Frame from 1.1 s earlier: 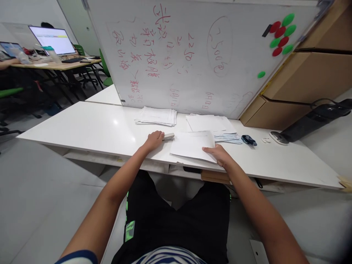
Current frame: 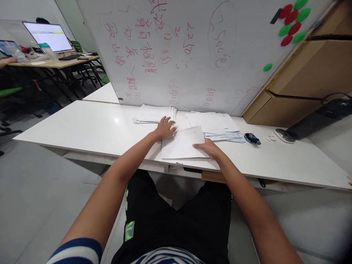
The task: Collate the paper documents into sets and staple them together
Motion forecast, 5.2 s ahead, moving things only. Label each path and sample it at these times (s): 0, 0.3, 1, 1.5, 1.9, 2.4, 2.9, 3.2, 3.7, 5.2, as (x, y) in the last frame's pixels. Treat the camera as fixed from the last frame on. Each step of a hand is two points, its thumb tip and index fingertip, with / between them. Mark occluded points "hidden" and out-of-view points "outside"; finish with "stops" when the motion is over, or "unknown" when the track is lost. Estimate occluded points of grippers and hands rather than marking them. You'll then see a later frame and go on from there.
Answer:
white paper set: (184, 143) (184, 143) (189, 144) (200, 135) (199, 136) (199, 137) (198, 138) (200, 132) (155, 107) (157, 112)
left hand: (176, 128)/(175, 124) (176, 130)/(177, 126) (171, 121)/(173, 120) (169, 118)/(173, 120) (171, 118)/(174, 122) (170, 118)/(174, 123) (170, 118)/(174, 124) (170, 117)/(174, 124) (171, 126)/(169, 132) (200, 129)/(192, 124)
right hand: (193, 145)/(194, 142) (193, 145)/(194, 142) (197, 146)/(199, 144) (208, 141)/(212, 139) (207, 142)/(210, 140) (206, 143)/(209, 139) (206, 143)/(209, 140) (212, 138)/(214, 138) (167, 108)/(170, 107) (216, 121)/(217, 120)

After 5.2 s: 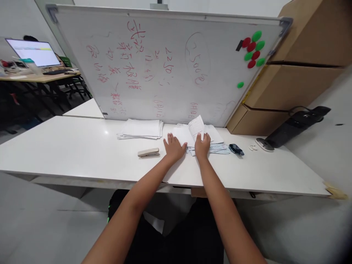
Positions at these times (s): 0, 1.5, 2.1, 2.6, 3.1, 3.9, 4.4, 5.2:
white paper set: (196, 128) (207, 120) (202, 125) (184, 130) (184, 132) (184, 130) (192, 137) (172, 158)
left hand: (186, 143)/(178, 138) (192, 144)/(193, 136) (183, 142)/(186, 142) (180, 137)/(181, 136) (176, 127)/(180, 128) (183, 134)/(182, 133) (179, 133)/(180, 132) (156, 162)/(157, 159)
right hand: (200, 134)/(202, 133) (208, 135)/(209, 127) (205, 138)/(206, 127) (186, 138)/(187, 133) (193, 142)/(187, 133) (206, 143)/(202, 131) (216, 136)/(224, 126) (192, 158)/(192, 146)

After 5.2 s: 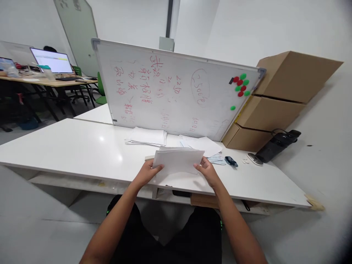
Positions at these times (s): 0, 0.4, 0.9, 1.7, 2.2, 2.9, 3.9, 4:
white paper set: (177, 163) (172, 162) (176, 166) (193, 173) (180, 166) (182, 167) (177, 163) (172, 164)
beige stapler: (149, 158) (149, 158) (149, 158) (157, 158) stops
left hand: (164, 165)/(164, 163) (160, 163)/(160, 159) (165, 166)/(165, 160) (158, 155)/(160, 154) (155, 154)/(156, 150) stops
right hand: (195, 163)/(194, 154) (191, 163)/(188, 156) (190, 169)/(187, 165) (203, 178)/(203, 175) (187, 171)/(187, 169) (191, 170)/(191, 168) (185, 167)/(186, 165) (182, 167)/(182, 165)

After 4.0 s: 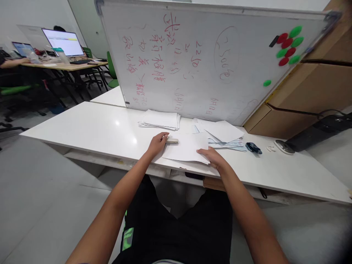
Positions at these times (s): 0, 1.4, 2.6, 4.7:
white paper set: (187, 147) (189, 148) (201, 135) hidden
left hand: (167, 135)/(169, 134) (178, 135)/(178, 128) (175, 132)/(175, 127) (175, 133)/(174, 139)
right hand: (197, 151)/(197, 149) (199, 151)/(199, 149) (211, 142)/(211, 140) unknown

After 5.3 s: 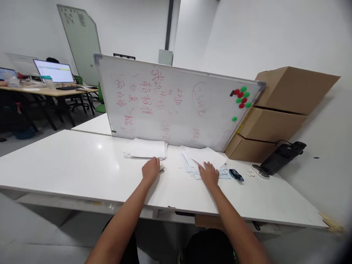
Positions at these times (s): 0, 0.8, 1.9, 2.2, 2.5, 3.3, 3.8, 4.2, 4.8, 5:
white paper set: (207, 157) (207, 157) (199, 159) (206, 154) (205, 156) (195, 158) (180, 180) (178, 186) (182, 180) (188, 187)
beige stapler: (159, 168) (152, 170) stops
left hand: (158, 159)/(157, 165) (196, 165)/(195, 164) (196, 161)/(195, 162) (197, 160)/(197, 162) (200, 161)/(199, 158) (192, 163)/(192, 160) (163, 182)/(163, 177) (167, 183)/(167, 178) (167, 182)/(168, 180) (171, 186)/(172, 186)
right hand: (201, 166)/(205, 163) (202, 165)/(203, 163) (206, 164)/(203, 164) (206, 162)/(203, 162) (204, 163)/(203, 166) (204, 173)/(208, 163) (194, 182)/(193, 177) (193, 191)/(190, 184) (193, 187)/(192, 184) (201, 195)/(200, 193)

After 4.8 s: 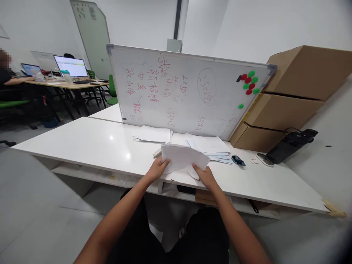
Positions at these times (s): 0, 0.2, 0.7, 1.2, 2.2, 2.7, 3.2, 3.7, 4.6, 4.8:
white paper set: (184, 160) (189, 165) (200, 188) (190, 174) (196, 191) (186, 170) (190, 179) (200, 179) (190, 174) (188, 173)
beige stapler: (157, 153) (157, 153) (163, 152) (164, 159) (161, 159) (161, 159) (161, 159) (166, 159) stops
left hand: (170, 158)/(171, 158) (173, 162)/(174, 163) (166, 151)/(163, 153) (168, 156)/(169, 156) (189, 171)/(189, 156) (174, 166)/(175, 164) (179, 173)/(185, 172) (168, 150)/(171, 147) (168, 147)/(167, 144) (168, 147)/(168, 145)
right hand: (193, 164)/(193, 164) (200, 171)/(200, 171) (211, 189)/(210, 191) (201, 178)/(200, 177) (207, 186)/(206, 189) (205, 185)/(210, 173) (205, 184)/(201, 180) (212, 184)/(213, 183) (201, 177)/(201, 176) (200, 175)/(200, 175)

